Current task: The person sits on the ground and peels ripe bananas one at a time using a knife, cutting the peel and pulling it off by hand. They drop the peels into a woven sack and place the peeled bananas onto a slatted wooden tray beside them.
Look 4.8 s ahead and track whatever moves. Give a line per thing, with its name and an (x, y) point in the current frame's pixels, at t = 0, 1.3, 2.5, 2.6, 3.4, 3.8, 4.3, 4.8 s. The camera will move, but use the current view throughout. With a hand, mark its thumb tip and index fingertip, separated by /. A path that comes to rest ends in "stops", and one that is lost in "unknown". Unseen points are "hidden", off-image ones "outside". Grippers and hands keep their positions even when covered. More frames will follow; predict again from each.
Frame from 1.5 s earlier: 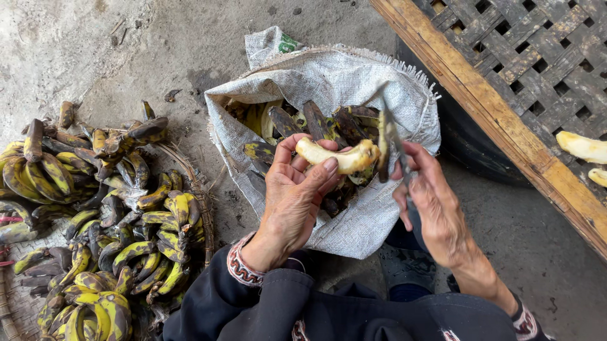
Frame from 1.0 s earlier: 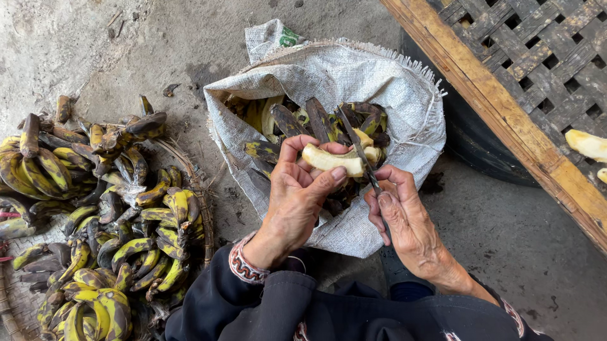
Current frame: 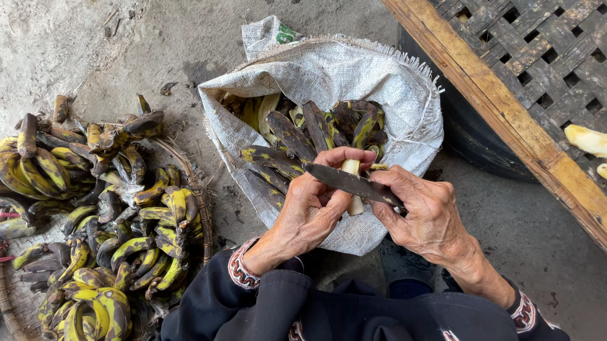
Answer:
kitchen knife: (365, 189) (354, 194) (358, 194) (359, 192) (382, 191) (452, 192) (511, 210) (574, 228)
peeled banana: (352, 185) (339, 168) (357, 185) (358, 185) (359, 181) (372, 184) hidden hidden
bunch of blackened bananas: (289, 152) (289, 152) (289, 152) (289, 152) (289, 152) (289, 152) (289, 152) (309, 169)
left hand: (351, 185)/(362, 156) (322, 164)/(329, 129) (340, 182)/(351, 151) (342, 182)/(352, 152) (366, 187)/(354, 151) (383, 187)/(381, 156) (314, 158)/(294, 111) (306, 174)/(326, 160)
right hand: (369, 198)/(374, 177) (381, 221)/(364, 192) (381, 217)/(387, 183) (381, 215)/(388, 181) (385, 212)/(401, 184) (413, 204)/(438, 171) (498, 202)/(506, 168) (511, 199)/(521, 173)

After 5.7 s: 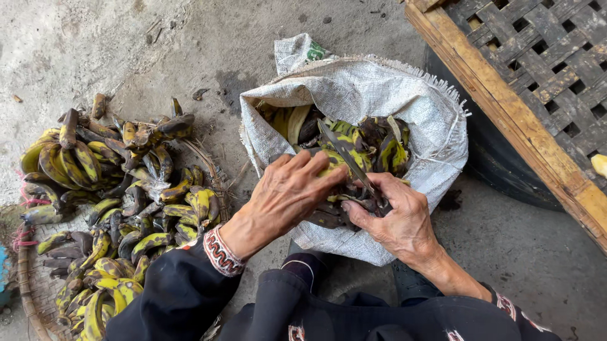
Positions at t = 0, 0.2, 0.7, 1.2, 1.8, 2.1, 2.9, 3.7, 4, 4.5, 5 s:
kitchen knife: (358, 173) (361, 170) (390, 185) (465, 160) (396, 180) (394, 186) (423, 184) (453, 167) (468, 167) (430, 167) (457, 168)
dark-skinned ripe banana: hidden hidden (295, 163) (363, 191) (371, 191) (374, 194) (347, 181) (391, 209) (337, 165) (374, 201) (289, 138)
bunch of blackened bananas: (337, 180) (332, 179) (331, 187) (350, 201) stops
left hand: (329, 193)/(344, 168) (329, 206)/(332, 186) (302, 148)/(303, 126) (368, 227)/(364, 188) (374, 210)/(377, 170) (374, 213)/(376, 172) (363, 201)/(361, 168) (375, 226)/(400, 188) (345, 183)/(344, 150) (374, 210)/(382, 182) (262, 138)/(270, 117)
right hand: (348, 208)/(363, 180) (351, 214)/(361, 188) (363, 197)/(373, 171) (404, 195)/(401, 175) (416, 214)/(403, 170) (416, 217)/(407, 173) (435, 207)/(401, 190) (410, 203)/(401, 194) (431, 186)/(417, 184) (394, 198)/(396, 182) (416, 185)/(410, 181)

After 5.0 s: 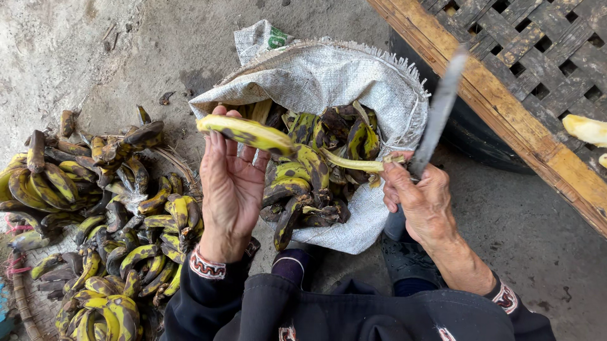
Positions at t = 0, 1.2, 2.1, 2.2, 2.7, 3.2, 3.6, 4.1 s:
kitchen knife: (429, 142) (428, 144) (379, 178) (353, 183) (388, 220) (368, 205) (351, 191) (363, 179)
dark-skinned ripe banana: (249, 134) (343, 178) (296, 162) (297, 155) (356, 167) (363, 187) (354, 193) (338, 191)
left hand: (218, 138)/(226, 113) (344, 191)/(327, 142) (262, 123)/(275, 97) (256, 118)/(275, 93) (317, 121)/(339, 107) (337, 132)/(356, 135) (326, 140)/(347, 148) (344, 170)/(339, 141)
right hand: (389, 165)/(384, 161) (373, 177)/(371, 169) (377, 186)/(370, 147) (380, 204)/(365, 172) (418, 241)/(410, 210) (400, 230)/(396, 203) (376, 213)/(378, 186) (368, 194)/(370, 165)

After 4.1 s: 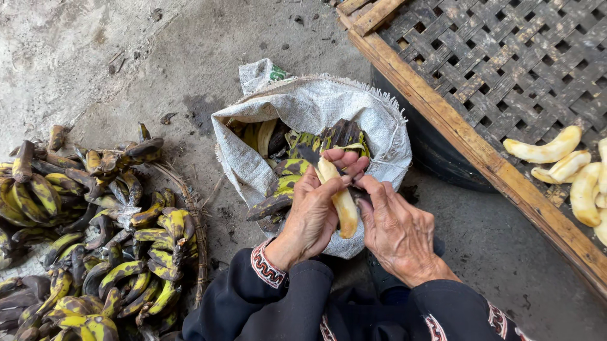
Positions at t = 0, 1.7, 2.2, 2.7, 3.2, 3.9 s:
kitchen knife: (358, 189) hidden hidden hidden outside (418, 179)
dark-skinned ripe banana: (340, 197) outside hidden hidden hidden hidden
yellow-green spotted banana: hidden hidden hidden hidden (250, 100) (385, 197)
bunch of blackened bananas: (286, 189) (286, 189) (299, 192) (299, 201) stops
left hand: (345, 179)/(341, 156) (409, 305)/(411, 256) (299, 227)/(308, 189) (292, 198)/(319, 176) (273, 113)/(266, 97) (374, 209)/(373, 204)
right hand: (362, 202)/(365, 177) outside unknown

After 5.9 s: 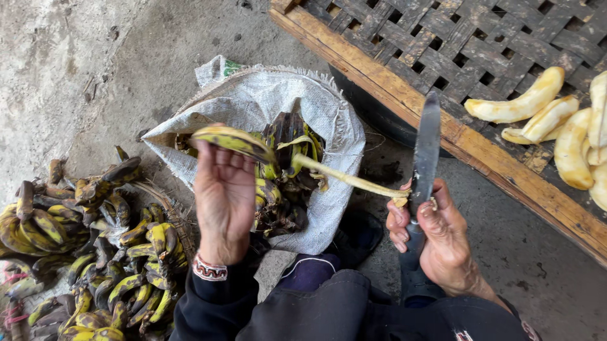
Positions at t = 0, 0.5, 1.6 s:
kitchen knife: (422, 180) (352, 174) (333, 173)
yellow-green spotted banana: (235, 143) (307, 166) (305, 181)
left hand: (202, 147)/(221, 130) (297, 170)/(298, 137) (308, 195)/(296, 150)
right hand: (426, 204)/(405, 192) (337, 193)/(339, 176) (325, 204)/(326, 191)

